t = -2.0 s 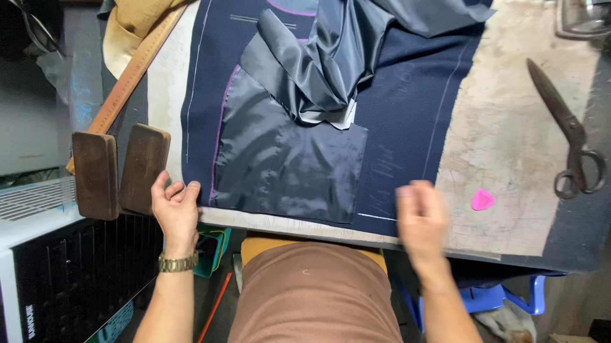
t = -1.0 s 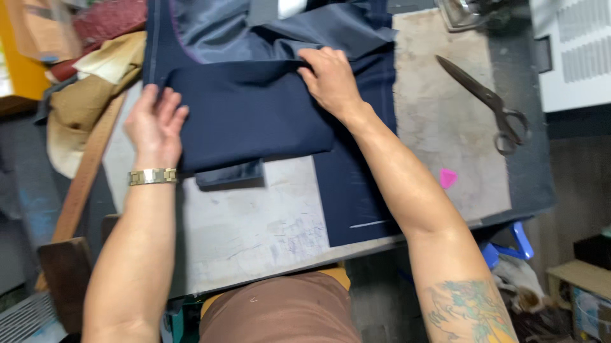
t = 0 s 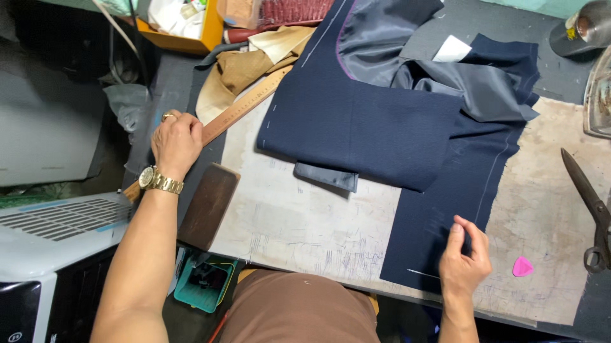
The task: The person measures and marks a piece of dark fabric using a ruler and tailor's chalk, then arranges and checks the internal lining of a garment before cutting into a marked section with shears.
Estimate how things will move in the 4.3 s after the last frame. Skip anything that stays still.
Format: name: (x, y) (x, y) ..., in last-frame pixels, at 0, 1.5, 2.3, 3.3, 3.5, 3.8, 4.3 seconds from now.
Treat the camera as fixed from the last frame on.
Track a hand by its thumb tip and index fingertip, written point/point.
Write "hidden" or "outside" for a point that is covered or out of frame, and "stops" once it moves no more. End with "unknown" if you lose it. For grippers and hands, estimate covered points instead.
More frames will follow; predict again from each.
clear plastic ruler: hidden hidden hidden (166, 144) (224, 188) (344, 279) (372, 181)
long wooden ruler: (218, 126) (218, 126) (196, 168) (231, 164) stops
left hand: (195, 123)/(195, 127) (171, 212)/(144, 196) (126, 192)/(124, 188) (159, 164)/(158, 157) unknown
right hand: (460, 225)/(457, 219) (193, 193)/(189, 188) (198, 167)/(195, 159) (473, 284)/(472, 276) (460, 285)/(459, 267) (404, 293)/(398, 294) (521, 263)/(528, 260)

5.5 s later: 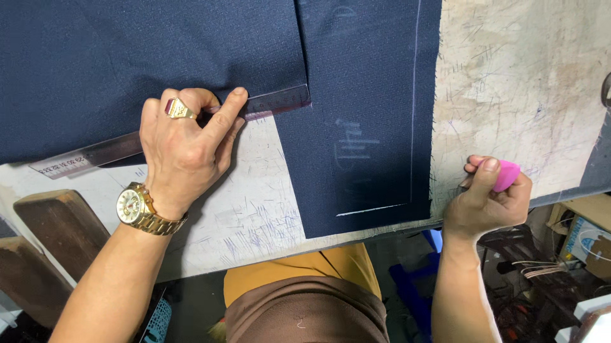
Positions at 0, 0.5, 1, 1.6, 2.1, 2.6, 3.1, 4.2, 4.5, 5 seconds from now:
clear plastic ruler: (172, 133) (165, 134) (154, 149) (161, 145) (171, 139) (173, 135) (173, 134) (159, 139) stops
pink tailor's chalk: (505, 174) (506, 170) (498, 159) (497, 157) (498, 162) (499, 163) (497, 164) (503, 161) (502, 161) (501, 156)
right hand: (497, 160)/(488, 168) (491, 158)/(485, 164) (485, 162)/(482, 167) (489, 157)/(485, 163) stops

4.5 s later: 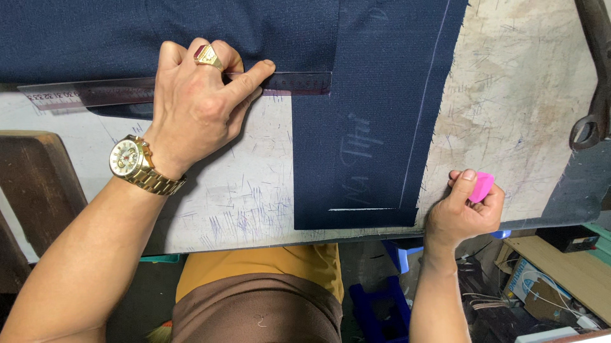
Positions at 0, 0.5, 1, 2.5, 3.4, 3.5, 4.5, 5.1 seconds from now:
clear plastic ruler: (174, 91) (173, 94) (194, 214) (200, 227) (290, 221) (311, 216) (317, 192) (315, 188)
pink tailor's chalk: (480, 186) (481, 185) (466, 217) (335, 210) (359, 235) (365, 234) (327, 262) (326, 259)
left hand: (256, 79)/(274, 64) (256, 81)/(275, 66) (256, 200)/(273, 192) (261, 216)/(270, 207) (290, 194)/(291, 157) (311, 187)/(316, 156) (321, 178)/(322, 134) (320, 176)/(320, 131)
right hand: (473, 172)/(468, 179) (474, 171)/(470, 179) (457, 207)/(438, 209) (331, 214)/(338, 209) (360, 235)/(356, 235) (368, 237)/(365, 237) (326, 266)/(325, 258) (324, 262)/(325, 257)

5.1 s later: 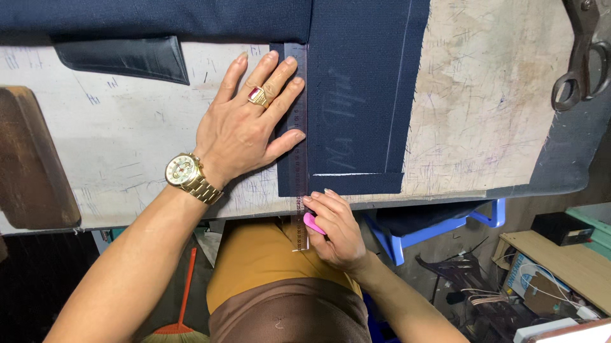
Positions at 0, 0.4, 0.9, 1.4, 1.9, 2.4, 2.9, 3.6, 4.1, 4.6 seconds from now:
pink tailor's chalk: (313, 223) (313, 222) (313, 222) (313, 221) (313, 220) (312, 219) (318, 51) (310, 77) (314, 182) (303, 242)
left hand: (303, 132)/(302, 82) (304, 132)/(301, 82) (304, 131)/(301, 81) (303, 131)/(301, 81) (304, 130)/(301, 81) (303, 173)/(299, 78) (299, 172)/(298, 78) (301, 173)/(300, 79) stops
right hand: (311, 226)/(312, 220) (310, 226)/(309, 219) (310, 224)/(310, 217) (310, 224)/(308, 216) (308, 222)/(307, 214) (309, 219)/(306, 207) (318, 53)/(317, 52) (304, 76)/(309, 95) (310, 188)/(310, 181) (308, 242)/(307, 245)

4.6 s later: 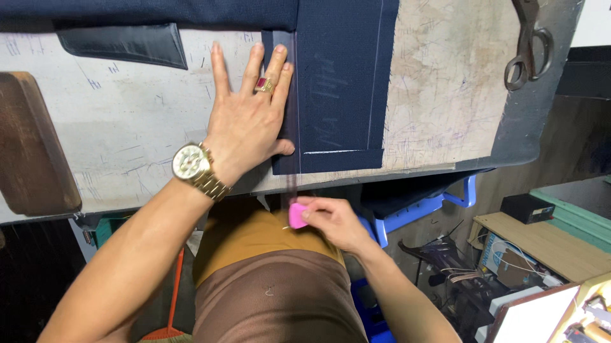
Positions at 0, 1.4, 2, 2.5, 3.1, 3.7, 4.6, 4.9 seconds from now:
clear plastic ruler: (289, 131) (288, 201) (289, 200) (290, 201) (289, 201) (264, 212) (283, 159) (284, 160)
pink tailor's chalk: (298, 215) (320, 183) (316, 165) (314, 165) (283, 180) (367, 163) (321, 196) (312, 200)
left hand: (296, 150)/(290, 65) (291, 206)/(279, 187) (291, 207)/(280, 187) (291, 207)/(281, 188) (290, 208)/(279, 189) (247, 200)/(231, 195) (271, 173)/(307, 158) (270, 169)/(307, 160)
right hand: (302, 215)/(301, 219) (323, 183)/(326, 182) (323, 163)/(321, 158) (322, 163)/(320, 159) (292, 175)/(290, 171) (367, 171)/(371, 170) (303, 194)/(302, 194) (295, 203)/(295, 200)

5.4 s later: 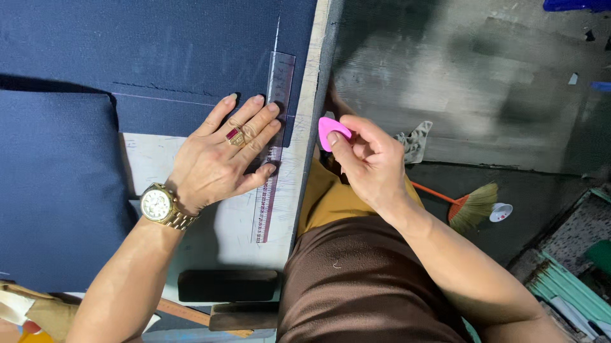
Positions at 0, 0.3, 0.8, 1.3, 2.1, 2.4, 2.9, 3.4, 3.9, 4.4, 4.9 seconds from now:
navy jacket with grey lining: (81, 124) (81, 124) (81, 124) (81, 124) (81, 124) (81, 124) (81, 124) (44, 112) (95, 101) (79, 125) (95, 133)
clear plastic ruler: (273, 148) (272, 148) (267, 150) (263, 151) (245, 189) (243, 181) (230, 199) outside outside hidden hidden
pink tailor's chalk: (332, 132) (326, 129) (316, 121) (295, 95) (317, 155) outside outside stops
left hand: (277, 163)/(279, 123) (275, 163)/(278, 123) (270, 165)/(276, 125) (267, 165)/(274, 123) (252, 195)/(254, 165) (256, 205)/(227, 202) (266, 221)/(243, 227) outside (6, 297)/(7, 293) outside outside
right hand: (333, 138)/(337, 126) (328, 137)/(331, 124) (317, 128)/(320, 116) (293, 100)/(294, 90) (317, 160)/(315, 149) outside outside outside outside outside (66, 194)/(47, 195)

